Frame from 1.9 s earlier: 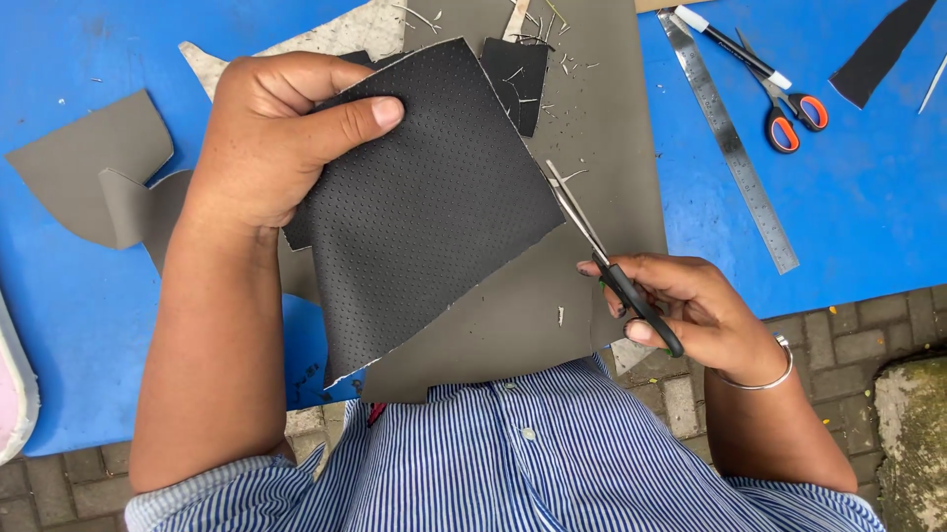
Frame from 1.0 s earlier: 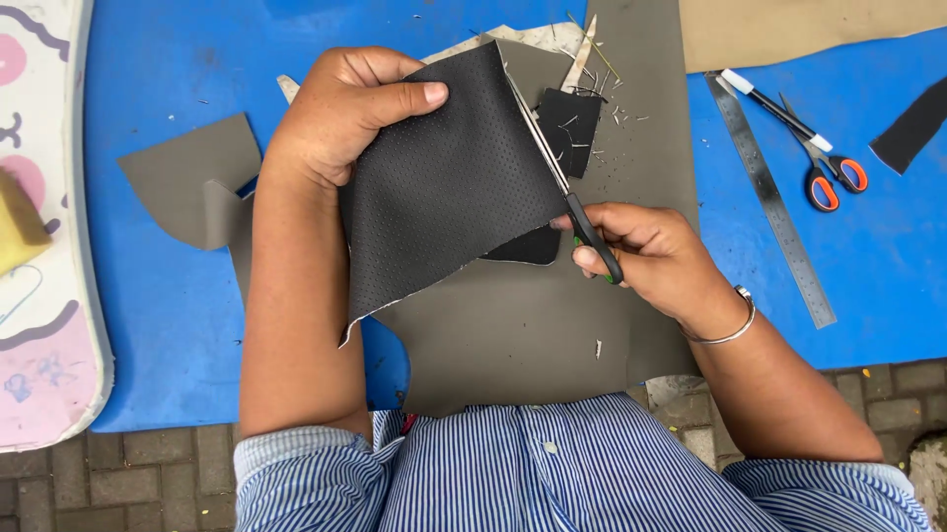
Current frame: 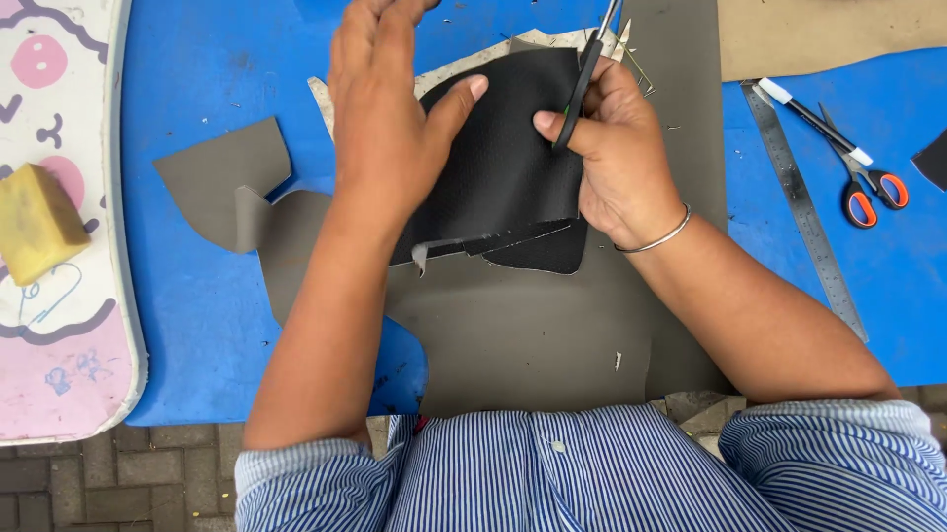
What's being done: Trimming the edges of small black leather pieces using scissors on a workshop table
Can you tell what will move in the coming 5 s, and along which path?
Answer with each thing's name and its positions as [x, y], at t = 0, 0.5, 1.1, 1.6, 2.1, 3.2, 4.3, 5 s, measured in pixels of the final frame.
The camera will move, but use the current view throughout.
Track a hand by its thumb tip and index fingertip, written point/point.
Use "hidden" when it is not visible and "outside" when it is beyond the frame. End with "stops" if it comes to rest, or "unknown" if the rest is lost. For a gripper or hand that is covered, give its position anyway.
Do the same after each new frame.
black and green handled scissors: [598, 41] [629, 141] [549, 224] [519, 235] [548, 227] [592, 202] [603, 200] [612, 258]
large black perforated leather piece: [496, 155] [496, 168] [423, 144] [419, 137] [446, 148] [477, 142] [476, 228] [460, 270]
left hand: [483, 101]/[448, 39] [454, 162]/[420, 110] [406, 171]/[378, 107] [410, 182]/[367, 109] [443, 189]/[400, 120] [471, 215]/[439, 149] [442, 193]/[439, 175] [446, 191]/[446, 203]
right hand: [538, 125]/[561, 79] [546, 208]/[572, 150] [560, 273]/[535, 243] [517, 294]/[505, 261] [543, 291]/[534, 266] [583, 261]/[571, 240] [598, 268]/[589, 233] [637, 320]/[610, 268]

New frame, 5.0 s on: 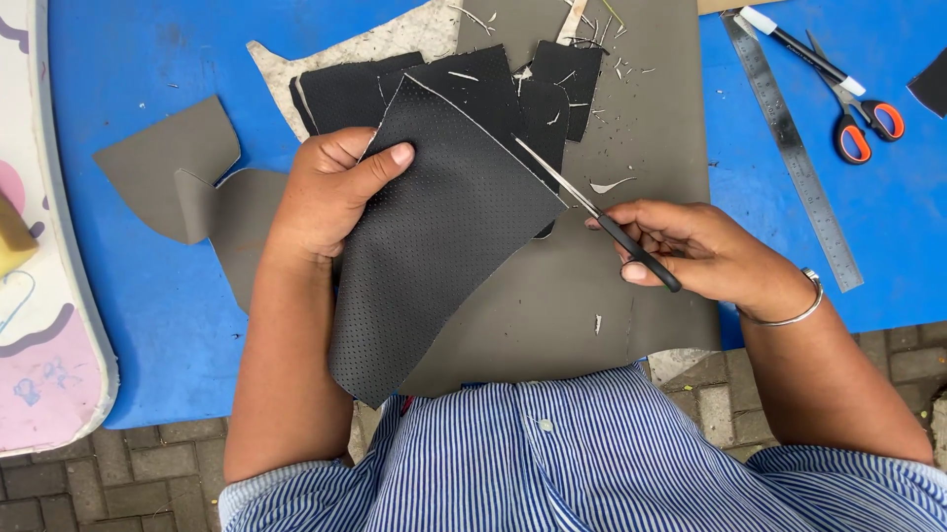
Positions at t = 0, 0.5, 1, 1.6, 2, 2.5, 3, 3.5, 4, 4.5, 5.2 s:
black and green handled scissors: [595, 211] [569, 203] [556, 194] [545, 190] [566, 111] [614, 27] [588, 94] [586, 175] [558, 205] [560, 191] [556, 188]
large black perforated leather piece: [432, 236] [436, 236] [443, 238] [450, 262] [462, 265] [436, 101] [444, 134] [411, 94] [423, 126] [427, 132] [434, 134]
left hand: [409, 150]/[410, 164] [414, 157]/[415, 156] [429, 170]/[429, 167] [457, 189]/[458, 191] [471, 195]/[472, 196] [317, 133]/[416, 61] [437, 146]/[398, 86] [408, 119]/[378, 96] [408, 129]/[365, 87] [413, 133]/[349, 68] [421, 137]/[375, 80]
right hand: [623, 277]/[594, 222] [593, 263]/[574, 219] [580, 250]/[562, 213] [570, 246]/[554, 212] [532, 214]/[533, 136] [528, 92]/[554, 57] [545, 178]/[553, 128] [604, 230]/[571, 212] [581, 252]/[552, 230] [577, 244]/[551, 227] [569, 242]/[550, 234]

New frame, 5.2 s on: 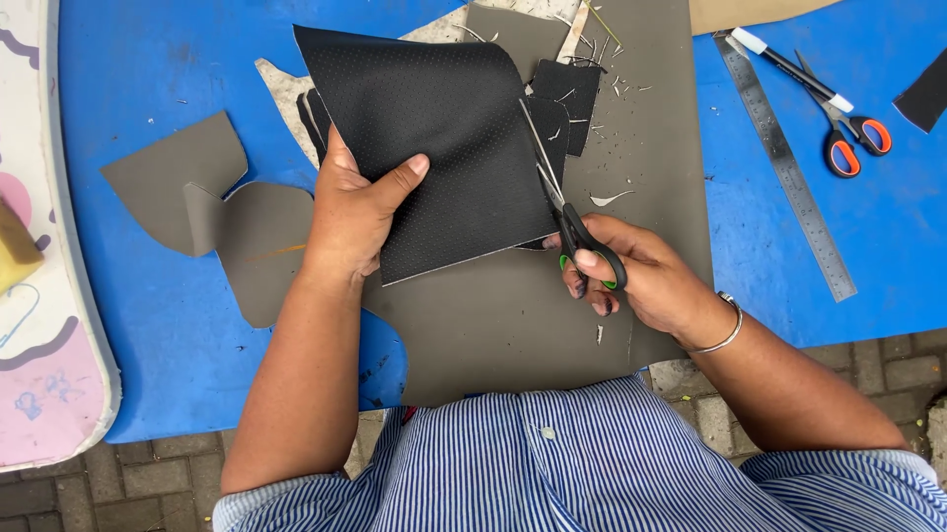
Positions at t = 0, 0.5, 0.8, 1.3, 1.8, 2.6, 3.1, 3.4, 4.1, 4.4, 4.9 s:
black and green handled scissors: [559, 202] [574, 188] [591, 181] [612, 171] [627, 163] [608, 183] [637, 216] [614, 237] [534, 216] [519, 169] [517, 112]
large black perforated leather piece: [441, 151] [460, 160] [475, 166] [492, 169] [508, 162] [501, 183] [457, 236] [453, 251] [401, 250] [411, 239] [422, 222]
left hand: [428, 153]/[384, 99] [447, 170]/[398, 107] [459, 198]/[418, 123] [472, 227]/[445, 148] [478, 240]/[469, 167] [470, 225]/[472, 169] [409, 210]/[424, 176] [390, 226]/[415, 185] [357, 206]/[354, 140] [371, 181]/[374, 122] [383, 164]/[381, 119]
right hand: [572, 255]/[553, 247] [583, 256]/[567, 241] [595, 250]/[580, 227] [612, 239]/[599, 222] [620, 231]/[606, 209] [607, 254]/[595, 234] [671, 289]/[619, 231] [666, 296]/[598, 259] [587, 270]/[529, 240] [567, 232]/[527, 207] [540, 192]/[522, 163]

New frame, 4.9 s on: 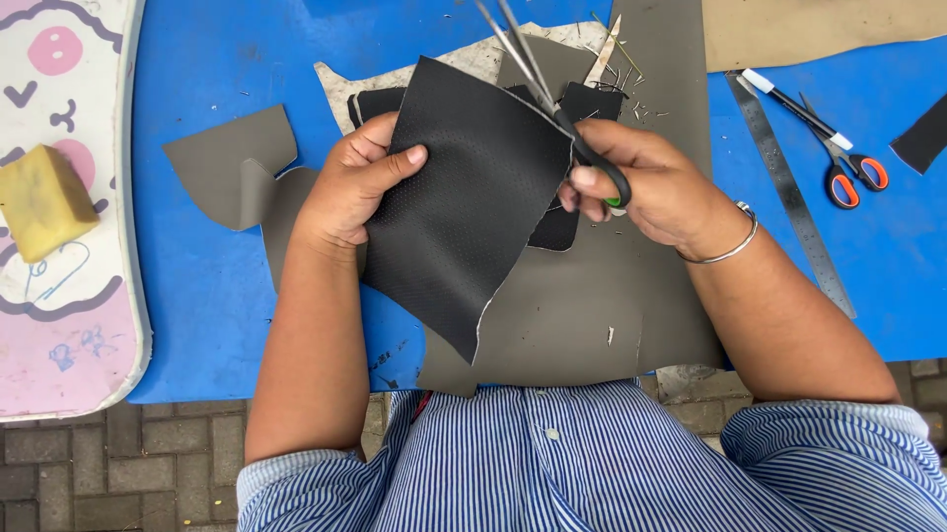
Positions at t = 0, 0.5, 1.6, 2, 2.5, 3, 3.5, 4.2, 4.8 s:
black and green handled scissors: [553, 111] [686, 43] [622, 80] [641, 87] [554, 164] [567, 162] [582, 146] [605, 136] [611, 184]
large black perforated leather piece: [462, 199] [560, 148] [600, 128] stops
small black perforated leather piece: [513, 98] [513, 98] [471, 158] [458, 112] [455, 70] [469, 79] [499, 101] [525, 130] [462, 164]
left hand: [425, 152]/[427, 113] [453, 132]/[455, 94] [434, 151]/[439, 99] [436, 144]/[436, 78] [444, 130]/[390, 61] [461, 145]/[417, 76] [480, 165]/[447, 89] [495, 185]/[482, 110] [441, 164]/[436, 135]
right hand: [569, 182]/[553, 158] [629, 113]/[663, 58] [633, 141]/[655, 87] [623, 149]/[630, 132] [562, 224]/[541, 208] [569, 219]/[551, 206] [582, 205]/[582, 228] [597, 197]/[590, 196] [640, 240]/[605, 204]

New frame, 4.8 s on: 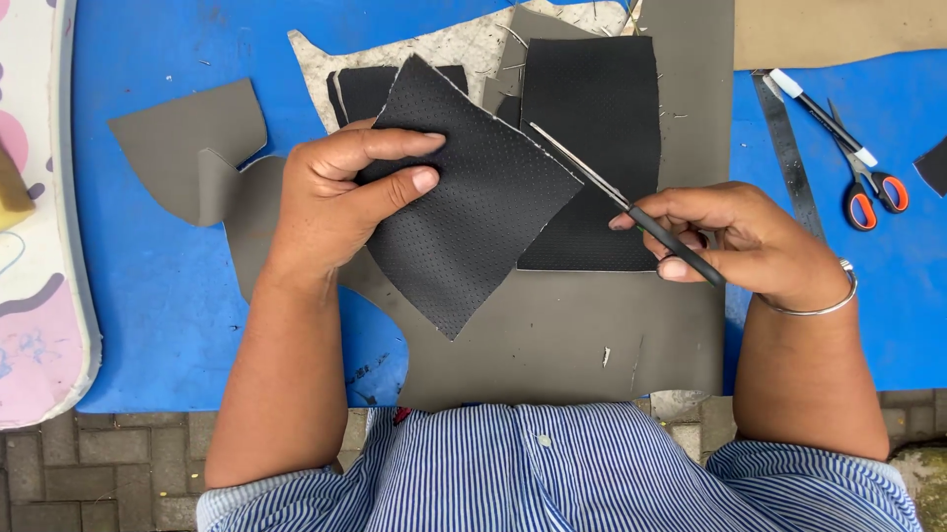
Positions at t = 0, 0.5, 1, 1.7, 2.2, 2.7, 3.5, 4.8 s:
black and green handled scissors: [626, 205] [610, 205] [594, 209] [585, 201] [605, 47] [635, 46] [513, 190] [539, 171]
small black perforated leather piece: [462, 195] [469, 194] [483, 215] [485, 222] [491, 198] [448, 118] [399, 114] [451, 153]
left hand: [436, 177]/[431, 144] [443, 177]/[439, 130] [466, 197]/[473, 152] [466, 199]/[476, 157] [401, 146]/[459, 88] [452, 151]/[422, 100] [397, 101]/[366, 80] [446, 143]/[422, 117]
right hand: [654, 273]/[617, 226] [633, 270]/[607, 230] [621, 276]/[597, 237] [609, 270]/[592, 234] [534, 121]/[546, 90] [542, 107]/[563, 81] [516, 254]/[507, 225] [535, 242]/[527, 227]

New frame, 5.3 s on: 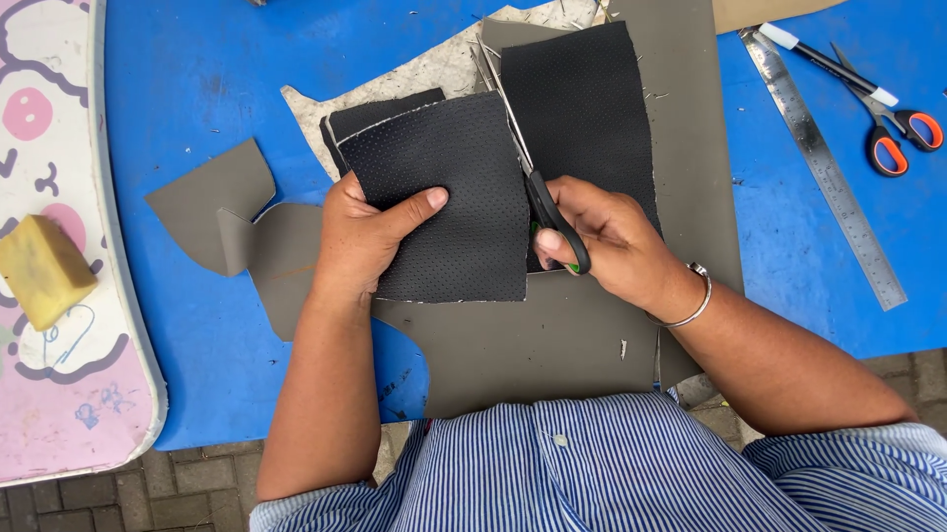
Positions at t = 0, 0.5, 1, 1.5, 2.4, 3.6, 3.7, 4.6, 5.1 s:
black and green handled scissors: [527, 167] [573, 198] [553, 211] [539, 217] [624, 92] [556, 182] [555, 183] [543, 196] [539, 200]
small black perforated leather piece: [451, 199] [442, 257] [463, 275] [478, 287] [509, 197] [439, 208] [441, 200] [457, 228] [472, 244]
left hand: [447, 184]/[428, 164] [423, 206]/[438, 211] [447, 225]/[462, 234] [468, 238]/[480, 249] [348, 155]/[490, 154] [397, 177]/[388, 186] [397, 175]/[387, 187] [436, 209]/[435, 211] [463, 231]/[463, 231]
right hand: [536, 237]/[525, 220] [626, 256]/[596, 200] [607, 261]/[581, 218] [591, 266]/[570, 222] [568, 166]/[572, 133] [607, 227]/[589, 175] [610, 224]/[589, 177] [581, 252]/[568, 196] [591, 232]/[570, 202]

